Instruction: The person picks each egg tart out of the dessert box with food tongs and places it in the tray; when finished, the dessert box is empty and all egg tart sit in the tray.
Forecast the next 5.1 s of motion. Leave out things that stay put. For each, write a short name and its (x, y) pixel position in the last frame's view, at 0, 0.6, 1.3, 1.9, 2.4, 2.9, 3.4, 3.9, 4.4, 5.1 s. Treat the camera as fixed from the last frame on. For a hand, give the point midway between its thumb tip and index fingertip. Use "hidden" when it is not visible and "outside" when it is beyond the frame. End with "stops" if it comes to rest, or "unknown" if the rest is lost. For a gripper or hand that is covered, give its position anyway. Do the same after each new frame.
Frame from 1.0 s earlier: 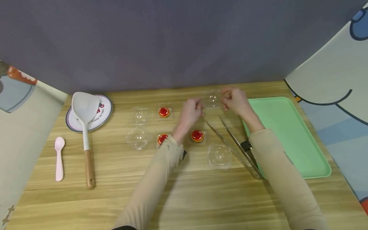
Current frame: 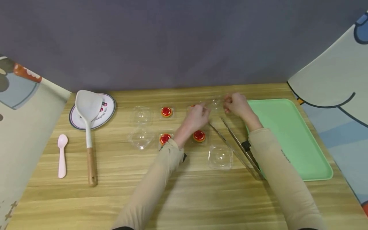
metal food tongs: (239, 149) (239, 149) (239, 149) (239, 149) (237, 141) (241, 137) (243, 139) (238, 144) (233, 142) (227, 141)
left hand: (210, 105) (191, 117) (192, 130) (193, 133) (194, 134) (194, 135) (194, 135) (195, 135) (196, 137) (196, 137)
right hand: (226, 102) (228, 100) (236, 124) (244, 153) (249, 149) (252, 144) (258, 148) (250, 149) (246, 147) (239, 144)

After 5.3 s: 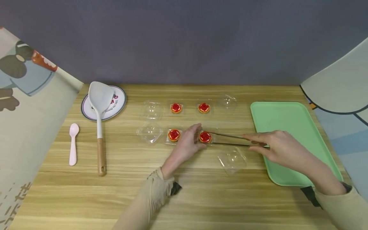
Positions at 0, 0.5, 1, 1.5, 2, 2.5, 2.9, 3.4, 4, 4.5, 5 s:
metal food tongs: (239, 141) (242, 142) (248, 144) (261, 144) (284, 146) (304, 154) (304, 156) (305, 158) (305, 160) (305, 156) (275, 151)
red-topped egg tart: (205, 137) (208, 135) (213, 133) (226, 127) (248, 124) (271, 129) (273, 131) stops
left hand: (205, 136) (205, 136) (205, 135) (205, 136) (205, 135) (205, 135) (205, 135) (205, 135) (205, 135) (203, 129) (177, 125)
right hand: (250, 145) (253, 147) (260, 150) (275, 151) (298, 153) (322, 160) (324, 162) (324, 166) (323, 169) (320, 165) (289, 162)

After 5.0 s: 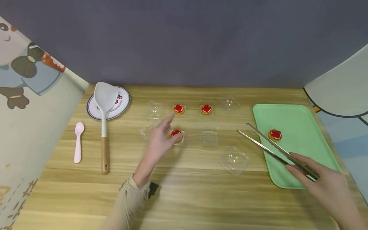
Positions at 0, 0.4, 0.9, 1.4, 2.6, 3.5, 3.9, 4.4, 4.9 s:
metal food tongs: (277, 153) (248, 149) (219, 146) (212, 144) (208, 141) (208, 140) (209, 141) (213, 140) (227, 141)
red-topped egg tart: (177, 135) (177, 135) (177, 135) (177, 135) (179, 135) (178, 134) (179, 134) (182, 133) (195, 128)
left hand: (179, 125) (172, 131) (170, 133) (172, 134) stops
right hand: (291, 164) (262, 160) (231, 153) (222, 150) (214, 145) (215, 145) (215, 145) (221, 146) (237, 150)

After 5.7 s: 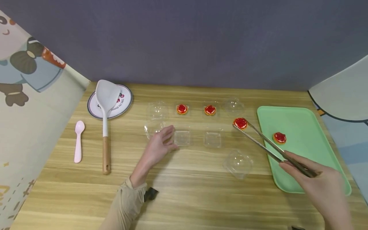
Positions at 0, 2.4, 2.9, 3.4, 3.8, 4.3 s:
metal food tongs: (274, 149) hidden (326, 165) (277, 145) (247, 132) (225, 122)
red-topped egg tart: (240, 123) (306, 143) stops
left hand: (177, 137) (176, 136) (175, 130) (174, 114) (175, 108) (178, 108)

